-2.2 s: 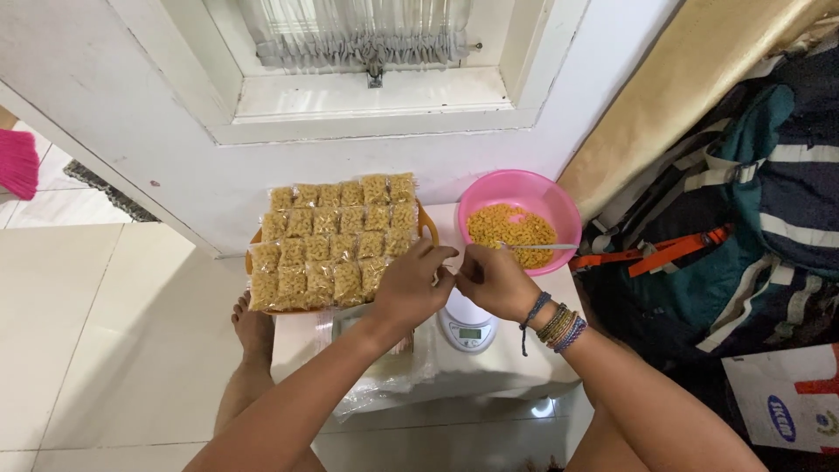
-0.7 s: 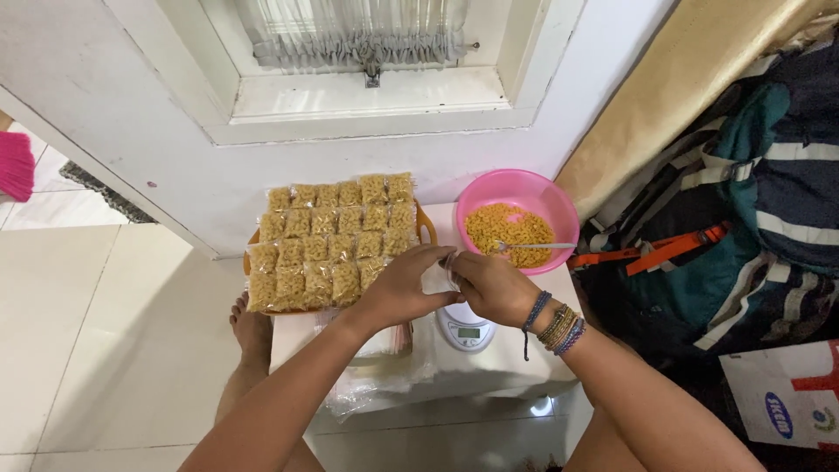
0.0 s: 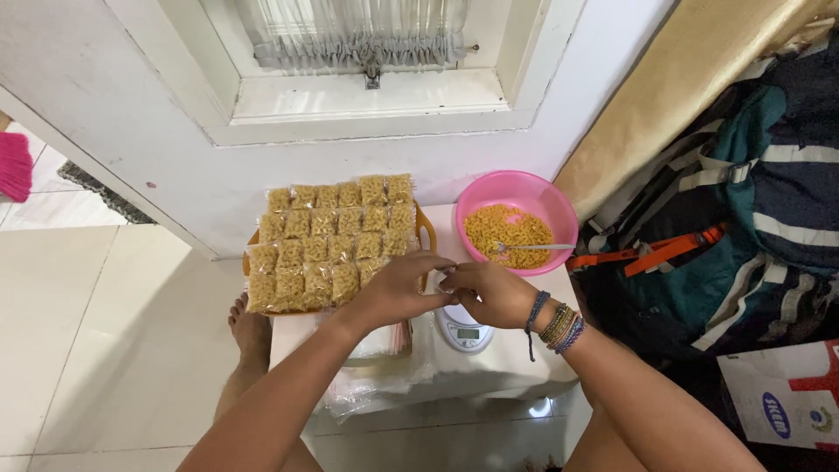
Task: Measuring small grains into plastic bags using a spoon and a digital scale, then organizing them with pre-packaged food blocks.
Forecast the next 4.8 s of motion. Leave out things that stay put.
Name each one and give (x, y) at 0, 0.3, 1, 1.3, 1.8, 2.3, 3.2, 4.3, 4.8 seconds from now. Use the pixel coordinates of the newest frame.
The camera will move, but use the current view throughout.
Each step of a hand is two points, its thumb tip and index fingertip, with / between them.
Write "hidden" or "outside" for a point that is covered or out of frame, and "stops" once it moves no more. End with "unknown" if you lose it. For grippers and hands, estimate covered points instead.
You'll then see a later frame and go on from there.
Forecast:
small clear plastic bag: (442, 279) (436, 286) (433, 272) (434, 272) (432, 271) (431, 270) (435, 270) stops
metal spoon: (531, 246) (531, 246) (520, 246) (517, 244) (509, 242) (496, 240) (471, 254) (514, 246) (504, 235)
left hand: (451, 301)/(454, 270) (447, 304)/(452, 275) (448, 297)/(443, 258) (447, 296)/(440, 258) (447, 290)/(437, 258) (452, 283)/(436, 253) (454, 284)/(442, 255) (447, 276)/(439, 246) (449, 276)/(436, 251)
right hand: (462, 292)/(450, 295) (463, 300)/(447, 297) (533, 245)/(533, 237) (539, 251)/(532, 241) (531, 244)/(527, 242) (522, 240)/(524, 240) (492, 252)/(497, 251) (534, 244)/(538, 248) (533, 233)/(536, 237)

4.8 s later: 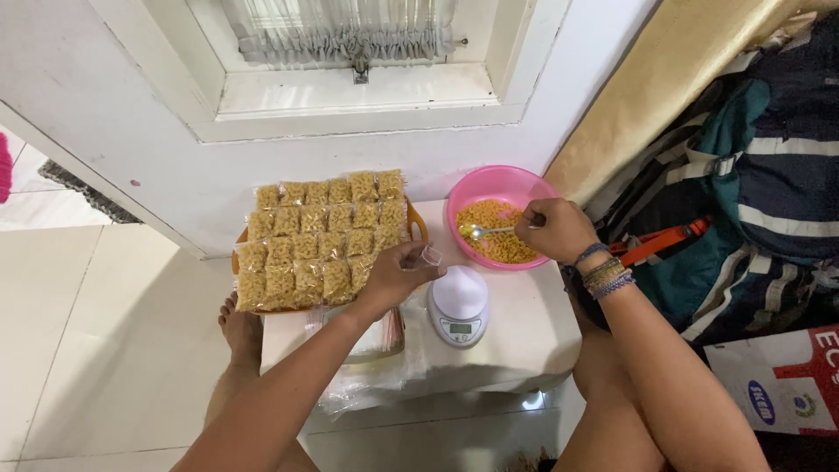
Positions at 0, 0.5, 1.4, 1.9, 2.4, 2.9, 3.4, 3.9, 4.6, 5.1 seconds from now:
metal spoon: (496, 229) (465, 252) (522, 248) (520, 238) (486, 233) (494, 217) (513, 247) (513, 231) (476, 245) (487, 219)
right hand: (525, 227)/(528, 231) (488, 249)/(492, 247) (544, 242)/(543, 246) (544, 231)/(551, 237) (512, 232)/(517, 230) (521, 222)/(523, 216) (527, 245)/(527, 246) (539, 229)/(543, 234) (493, 245)/(505, 241) (515, 219)/(518, 218)

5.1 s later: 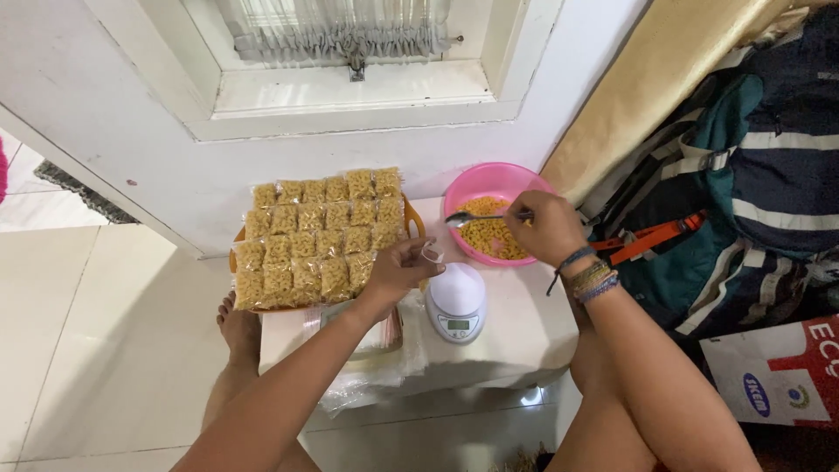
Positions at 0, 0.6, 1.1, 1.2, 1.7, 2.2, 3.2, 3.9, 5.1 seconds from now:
metal spoon: (485, 218) (505, 243) (503, 229) (497, 228) (466, 237) (513, 220) (504, 229) (469, 255) (503, 238)
left hand: (446, 268)/(434, 241) (444, 267)/(433, 243) (443, 267)/(430, 244) (443, 268)/(431, 243) (445, 268)/(435, 249) (440, 262)/(430, 241) (440, 265)/(432, 243) (454, 286)/(444, 257) (444, 271)/(433, 244)
right hand: (512, 218)/(515, 216) (521, 240)/(525, 241) (530, 227)/(537, 232) (527, 225)/(531, 229) (487, 240)/(493, 235) (537, 226)/(536, 223) (531, 226)/(535, 231) (487, 252)/(498, 248) (524, 237)/(531, 236)

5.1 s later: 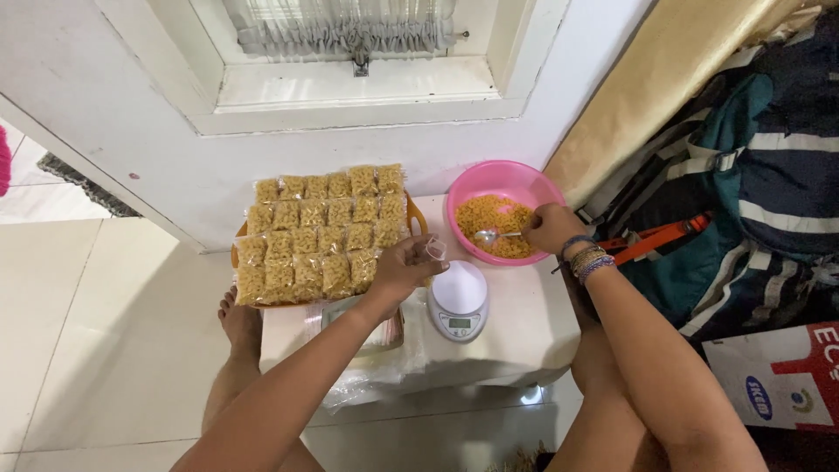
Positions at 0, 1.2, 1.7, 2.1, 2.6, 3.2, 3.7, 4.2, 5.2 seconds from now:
metal spoon: (506, 235) (521, 213) (505, 235) (505, 226) (480, 231) (481, 214) (517, 240) (513, 236) (468, 238)
right hand: (527, 234)/(534, 233) (548, 218)/(544, 216) (523, 235)/(525, 233) (531, 228)/(535, 227) (504, 234)/(513, 229) (511, 220)/(513, 214) (539, 235)/(538, 236) (540, 231)/(543, 235) (493, 239)/(499, 233)

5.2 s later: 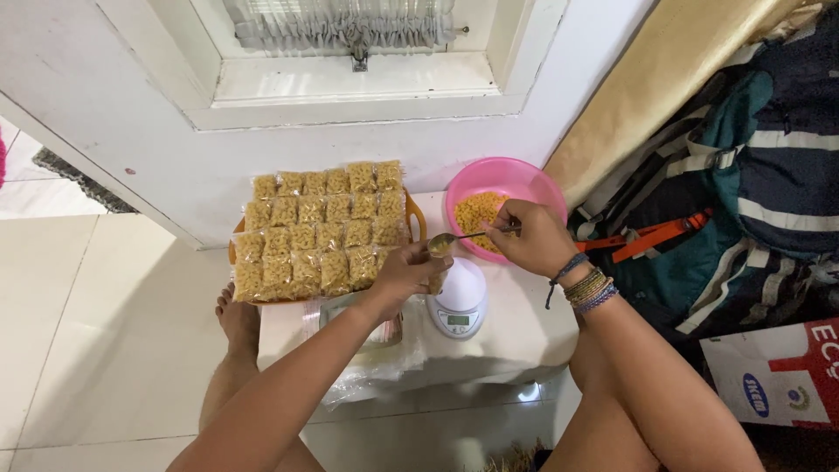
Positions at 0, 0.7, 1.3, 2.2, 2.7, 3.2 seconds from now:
small clear plastic bag: (437, 264) (431, 247) (426, 247) (428, 255) (428, 256) (435, 264)
metal spoon: (468, 236) (504, 208) (517, 236) (464, 229) (466, 241) (472, 249)
left hand: (455, 262)/(443, 247) (442, 266)/(445, 241) (441, 273)/(438, 242) (441, 267)/(441, 255) (439, 263)/(441, 258) (447, 278)/(443, 268)
right hand: (493, 238)/(499, 231) (534, 217)/(536, 213) (538, 243)/(534, 240) (497, 234)/(493, 224) (495, 243)/(497, 235) (498, 249)/(504, 243)

